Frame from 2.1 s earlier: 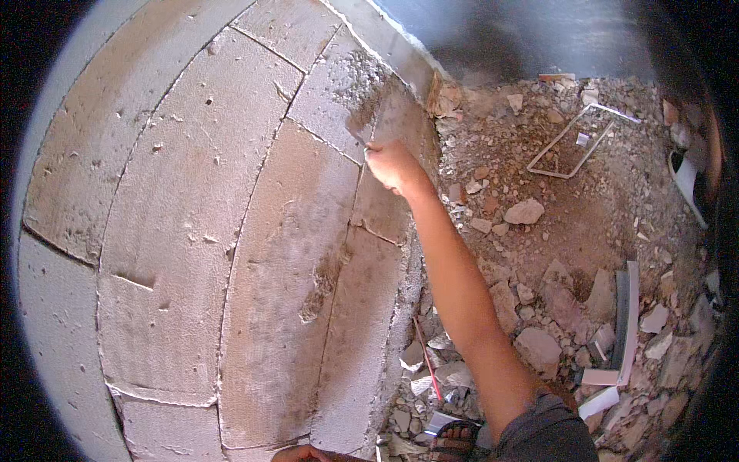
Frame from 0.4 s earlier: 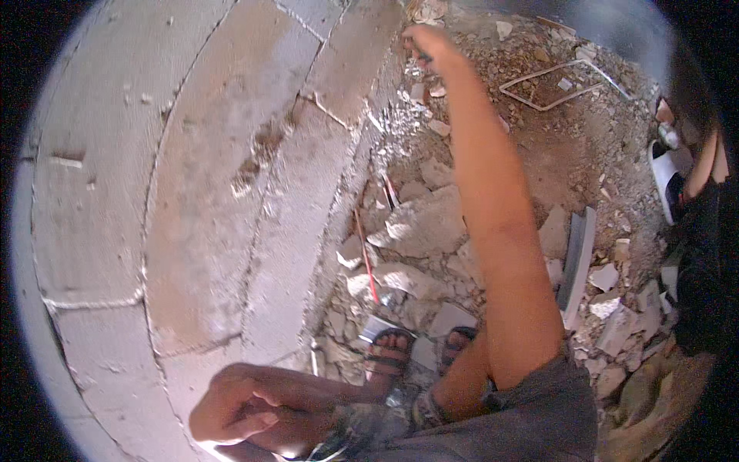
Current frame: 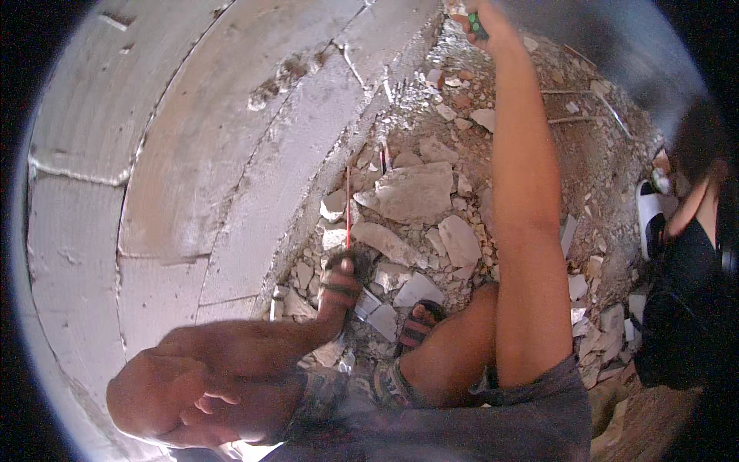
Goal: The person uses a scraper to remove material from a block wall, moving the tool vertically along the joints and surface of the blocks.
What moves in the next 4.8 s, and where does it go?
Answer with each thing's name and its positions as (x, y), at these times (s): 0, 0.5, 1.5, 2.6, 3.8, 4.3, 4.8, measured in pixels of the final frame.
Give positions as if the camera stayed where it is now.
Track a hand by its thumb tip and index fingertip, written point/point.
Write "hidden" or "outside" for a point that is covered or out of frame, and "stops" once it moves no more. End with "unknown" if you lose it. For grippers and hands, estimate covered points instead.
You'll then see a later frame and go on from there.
metal scraper with green and black handle: (473, 21) (493, 49) (440, 10) outside outside outside outside
left hand: (267, 410)/(257, 380) (284, 411)/(277, 374) (324, 269)/(338, 248) (349, 211)/(350, 209) (330, 185)/(323, 189) (324, 182)/(316, 184) (321, 184)/(315, 187)
right hand: (464, 3)/(457, 10) (477, 32)/(480, 36) outside/(434, 5) outside outside outside outside

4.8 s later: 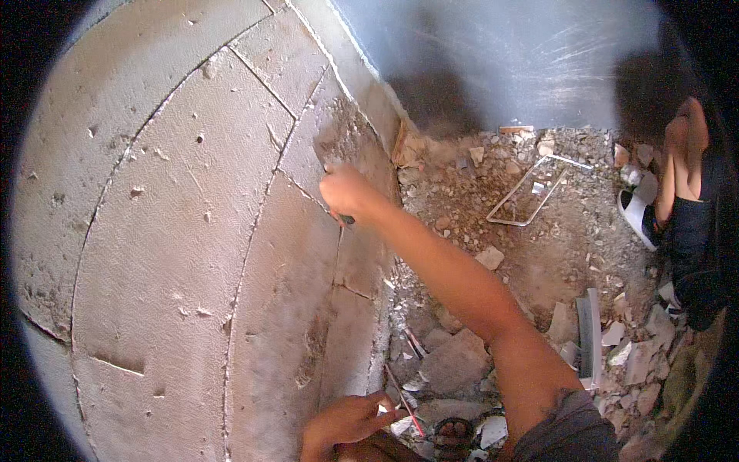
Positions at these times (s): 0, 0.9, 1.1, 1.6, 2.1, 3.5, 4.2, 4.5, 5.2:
metal scraper with green and black handle: (328, 171) (335, 159) (349, 170) (316, 196) (325, 164) (335, 185) (340, 166) (330, 175) (344, 166)
right hand: (325, 193)/(323, 196) (330, 173)/(326, 164) (342, 181)/(344, 163) (317, 223)/(322, 196) (318, 183)/(323, 159) (330, 202)/(337, 184) (330, 176)/(328, 174) (322, 188)/(321, 180) (332, 180)/(334, 179)

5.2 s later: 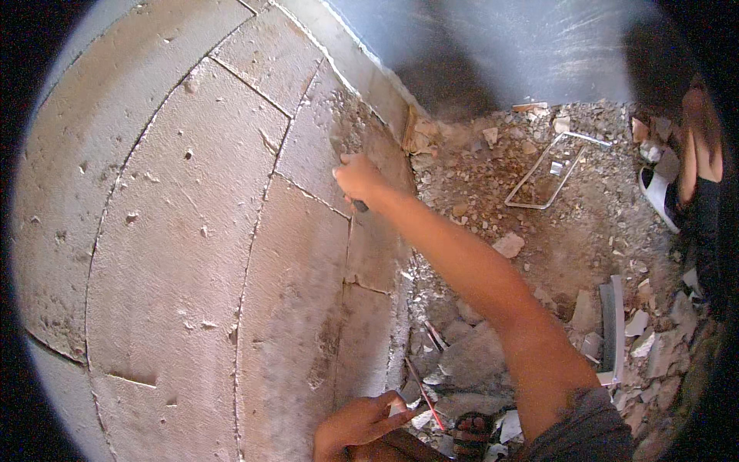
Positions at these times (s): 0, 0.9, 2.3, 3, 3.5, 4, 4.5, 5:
metal scraper with green and black handle: (345, 163) (333, 168) (330, 128) (336, 128) (342, 144) (342, 144) (336, 159) (339, 153)
right hand: (334, 179)/(336, 177) (329, 178)/(331, 181) (325, 140)/(325, 144) (332, 138)/(336, 145) (338, 161)/(342, 142) (345, 160)/(346, 155) (332, 179)/(337, 162) (337, 170)/(338, 149)

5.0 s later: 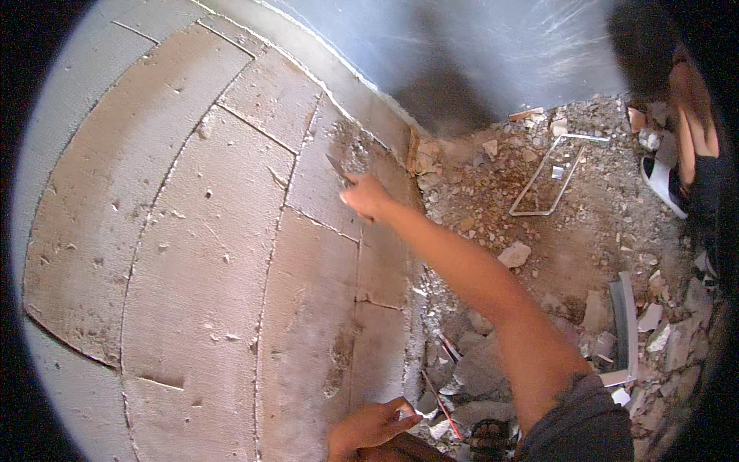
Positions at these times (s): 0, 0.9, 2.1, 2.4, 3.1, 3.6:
metal scraper with green and black handle: (346, 179) (352, 193) (358, 203) (355, 206) (357, 203) (351, 201)
right hand: (346, 195)/(346, 175) (351, 204)/(351, 211) (356, 208)/(353, 215) (356, 215)/(359, 228) (355, 215)/(359, 223) (346, 210)/(347, 218)

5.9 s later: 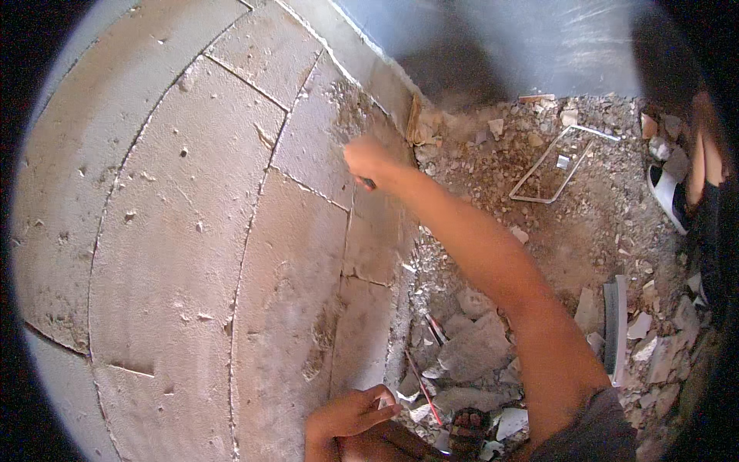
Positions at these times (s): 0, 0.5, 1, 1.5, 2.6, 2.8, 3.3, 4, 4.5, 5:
metal scraper with green and black handle: (349, 148) (338, 154) (349, 149) (356, 144) (373, 189) (365, 198) (368, 169) (365, 187) (362, 187) (363, 180)
left hand: (395, 411)/(390, 408) (395, 409)/(389, 404) (397, 412)/(390, 407) (397, 409)/(390, 404) (390, 400)/(390, 397) (387, 399)/(386, 397) (391, 397)/(388, 397) (448, 410)/(435, 398) (465, 416)/(453, 402) (466, 413)/(458, 401)
right hand: (343, 160)/(345, 170) (337, 170)/(334, 177) (337, 173)/(342, 180) (349, 159)/(351, 173) (374, 196)/(376, 184) (369, 209)/(370, 198) (362, 182)/(363, 175) (369, 201)/(370, 191) (362, 201)/(364, 193) (362, 194)/(363, 182)

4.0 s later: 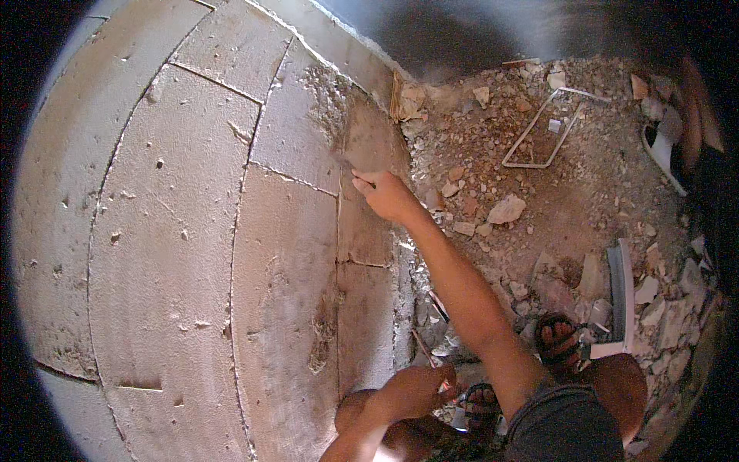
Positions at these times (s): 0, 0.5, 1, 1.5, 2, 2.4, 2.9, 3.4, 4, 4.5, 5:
metal scraper with green and black handle: (351, 170) (348, 170) (348, 163) (352, 151) (357, 168) (362, 154) (353, 148) (353, 146) (353, 152) (348, 143) (338, 151)
left hand: (458, 390)/(444, 378) (476, 393)/(462, 380) (477, 391)/(467, 378) (472, 390)/(461, 375) (467, 388)/(457, 376) (471, 387)/(459, 373) (469, 387)/(455, 376) (472, 385)/(459, 377) (473, 388)/(459, 373) stops
right hand: (356, 183)/(357, 173) (349, 184)/(351, 175) (349, 177)/(350, 164) (347, 161)/(348, 154) (359, 176)/(361, 166) (362, 162)/(363, 153) (353, 156)/(354, 148) (351, 160)/(353, 149) (351, 159)/(351, 150) (349, 156)/(348, 146) (338, 164)/(340, 159)

